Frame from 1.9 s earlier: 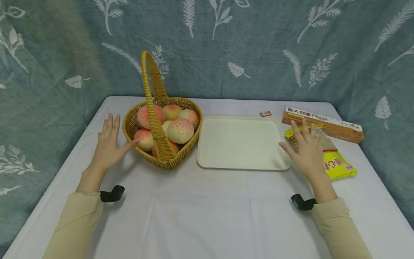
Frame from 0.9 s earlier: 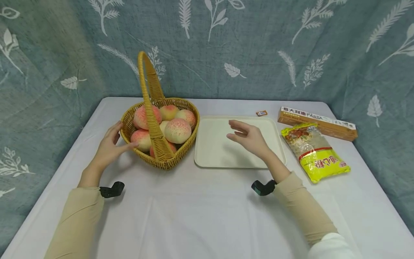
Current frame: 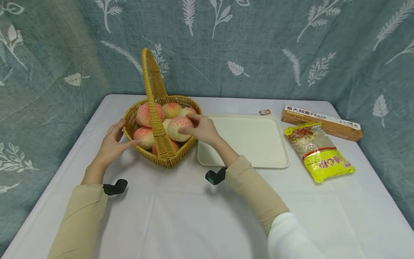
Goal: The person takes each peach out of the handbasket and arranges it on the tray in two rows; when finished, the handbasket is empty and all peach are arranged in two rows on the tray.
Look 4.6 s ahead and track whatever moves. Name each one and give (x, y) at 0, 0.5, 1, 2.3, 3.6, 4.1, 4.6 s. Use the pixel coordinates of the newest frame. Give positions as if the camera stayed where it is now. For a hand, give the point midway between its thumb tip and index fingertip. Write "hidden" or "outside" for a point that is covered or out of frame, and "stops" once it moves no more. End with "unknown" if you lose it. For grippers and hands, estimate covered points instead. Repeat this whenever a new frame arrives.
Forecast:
pale peach with pink speckles: (180, 129) (180, 129) (180, 128) (218, 115) (213, 118) stops
right hand: (175, 122) (173, 126) (174, 125) (210, 114) (205, 116) stops

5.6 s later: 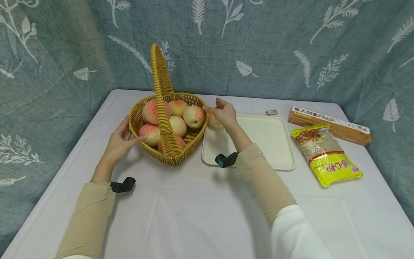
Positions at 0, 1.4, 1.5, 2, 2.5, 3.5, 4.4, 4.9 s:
pale yellow peach: (193, 117) (193, 117) (193, 117) (193, 117) (193, 113) (205, 104) (235, 105) (241, 112)
right hand: (202, 103) (181, 118) (182, 119) (182, 122) (184, 112) (201, 102) (230, 103) (235, 110)

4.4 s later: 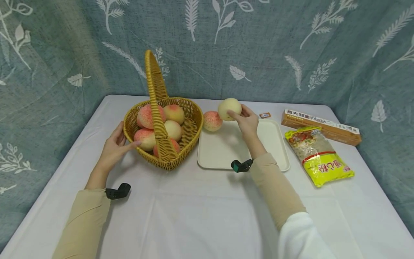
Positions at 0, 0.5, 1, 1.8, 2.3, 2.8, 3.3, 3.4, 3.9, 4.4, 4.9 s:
pale yellow peach: (230, 109) (235, 116) (234, 120) (233, 122) stops
right hand: (224, 107) (230, 114) (230, 117) (227, 118) (228, 119) (227, 118) (229, 118) (230, 117) (232, 108) (213, 105) (185, 107)

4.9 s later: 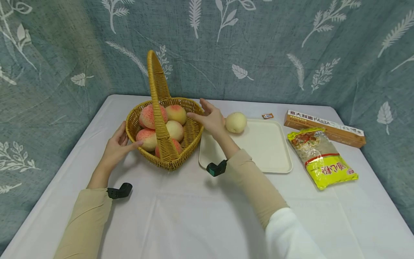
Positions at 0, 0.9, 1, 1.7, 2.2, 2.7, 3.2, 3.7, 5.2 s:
pink blushed peach: (153, 117) (153, 117) (153, 117) (152, 116) (152, 116) (164, 109) (176, 107) (185, 109) (227, 122)
right hand: (188, 106) (157, 107) (156, 107) (144, 111) (147, 111) (157, 106) (169, 102) (180, 105) (222, 120)

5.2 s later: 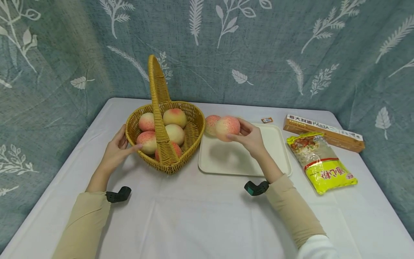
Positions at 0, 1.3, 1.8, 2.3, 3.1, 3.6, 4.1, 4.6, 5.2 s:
pink blushed peach: (227, 129) (261, 125) (258, 126) stops
right hand: (222, 126) (254, 122) (250, 123) (249, 124) (250, 118) (233, 110) (198, 117) (174, 129) (162, 143)

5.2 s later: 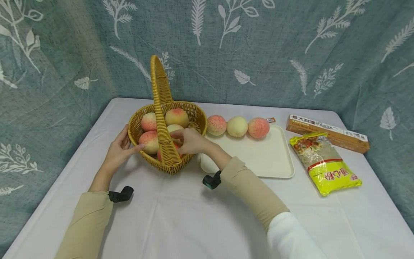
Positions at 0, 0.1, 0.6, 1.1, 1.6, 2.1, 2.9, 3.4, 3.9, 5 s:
deep red-pink peach: (170, 152) (170, 152) (170, 152) (170, 152) (169, 152) (174, 144) (186, 136) (200, 132) (228, 130) (280, 128)
right hand: (164, 144) (163, 146) (159, 154) (160, 155) (162, 155) (165, 142) (181, 133) (196, 130) (223, 127) (275, 127)

